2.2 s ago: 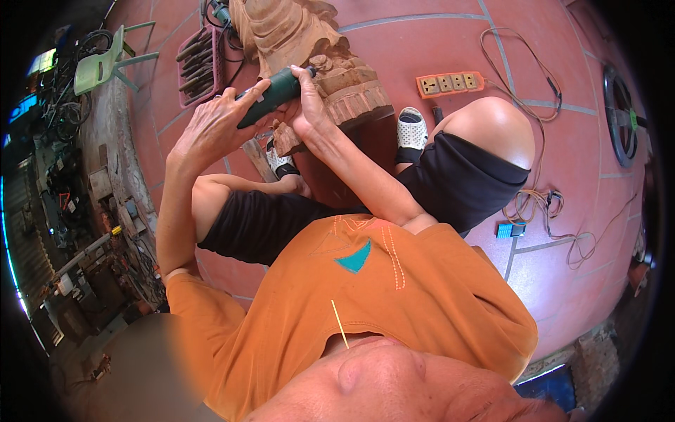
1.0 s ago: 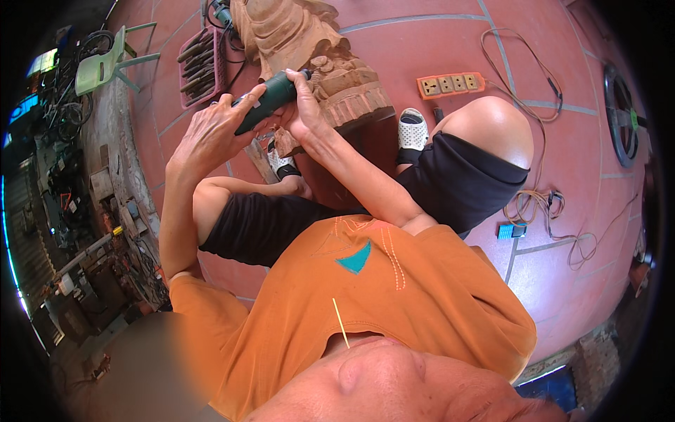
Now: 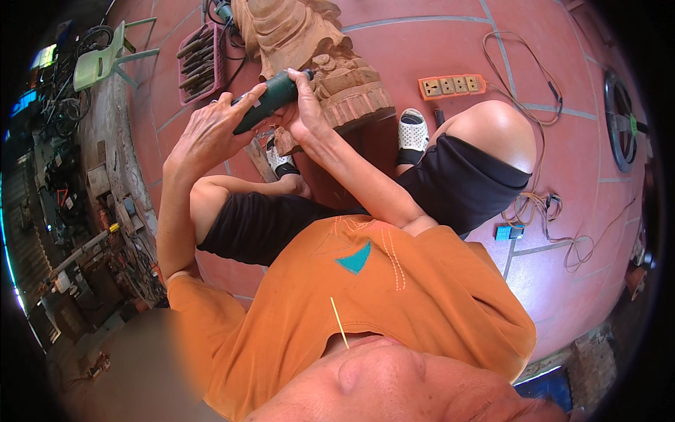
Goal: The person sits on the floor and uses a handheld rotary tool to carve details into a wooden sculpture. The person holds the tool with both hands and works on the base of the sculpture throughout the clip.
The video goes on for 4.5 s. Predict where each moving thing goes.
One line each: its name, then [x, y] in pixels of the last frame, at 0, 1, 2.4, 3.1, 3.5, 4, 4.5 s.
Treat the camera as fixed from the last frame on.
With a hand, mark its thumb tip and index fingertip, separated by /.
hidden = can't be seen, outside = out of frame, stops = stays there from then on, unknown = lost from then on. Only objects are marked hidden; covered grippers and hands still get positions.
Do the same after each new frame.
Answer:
left hand: [249, 129]/[263, 82] [262, 124]/[268, 80] [249, 126]/[268, 78] [254, 125]/[268, 79] unknown
right hand: [293, 70]/[277, 78] [300, 68]/[281, 78] [300, 69]/[280, 78] [300, 69]/[281, 78] [301, 67]/[284, 77] stops

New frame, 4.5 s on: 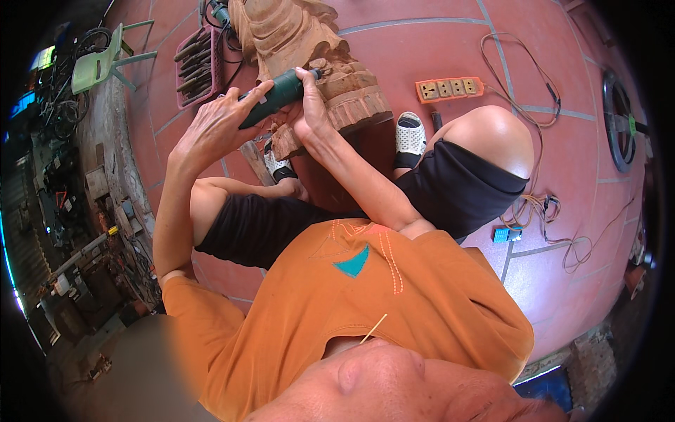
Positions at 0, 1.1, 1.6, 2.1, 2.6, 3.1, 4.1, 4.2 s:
dark green rotary tool: [275, 96] [274, 96] [264, 97] [262, 94] [262, 93] [263, 94] [259, 101] [259, 100]
left hand: [261, 126]/[270, 80] [261, 125]/[265, 81] [250, 123]/[257, 79] [236, 124]/[257, 75] [236, 122]/[259, 73] [235, 124]/[259, 76] [234, 129]/[256, 79] [233, 130]/[256, 79]
right hand: [302, 69]/[285, 76] [298, 67]/[283, 75] [288, 67]/[272, 75] [288, 66]/[272, 74] [290, 66]/[272, 75] [289, 66]/[274, 75] [287, 72]/[271, 82] [286, 73]/[271, 82]

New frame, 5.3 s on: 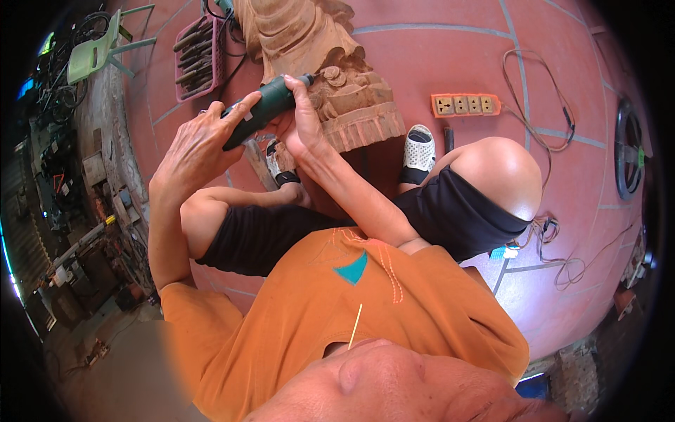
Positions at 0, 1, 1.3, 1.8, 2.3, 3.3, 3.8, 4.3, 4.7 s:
dark green rotary tool: [262, 110] [266, 104] [269, 102] stops
left hand: [230, 145]/[257, 90] [239, 140]/[262, 85] [242, 137]/[264, 83] [243, 138]/[265, 83] [242, 138]/[265, 86] [241, 139]/[264, 83] stops
right hand: [293, 78]/[270, 86] [294, 72]/[277, 81] [296, 71]/[279, 78] stops

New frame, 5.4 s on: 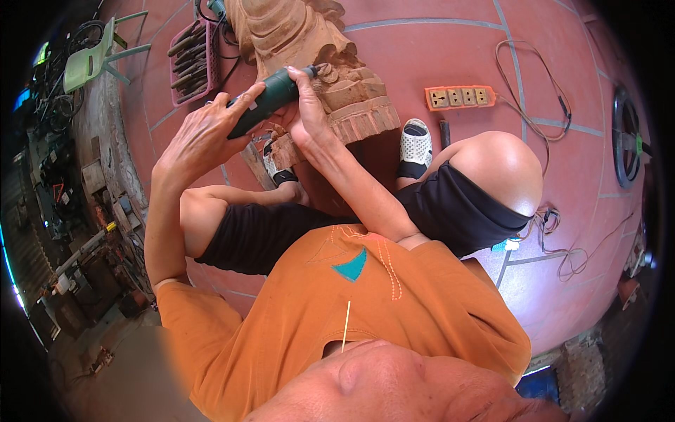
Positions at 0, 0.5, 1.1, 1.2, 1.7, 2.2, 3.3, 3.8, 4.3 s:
dark green rotary tool: [266, 99] [266, 99] [265, 102] [265, 102] [263, 106] [258, 112] [259, 113] [262, 118] [232, 136]
left hand: [243, 136]/[262, 81] [242, 137]/[262, 81] [243, 139]/[262, 83] [243, 139]/[261, 84] [240, 142]/[258, 88] [233, 149]/[253, 95] [237, 150]/[252, 96] [239, 159]/[250, 102] [210, 177]/[199, 134]
right hand: [293, 69]/[278, 76] [295, 69]/[277, 77] [295, 71]/[278, 79] [295, 71]/[278, 79] [293, 74]/[276, 82] [288, 80]/[270, 87] [287, 80]/[271, 87] [290, 85]/[272, 92] [266, 94]/[250, 103]

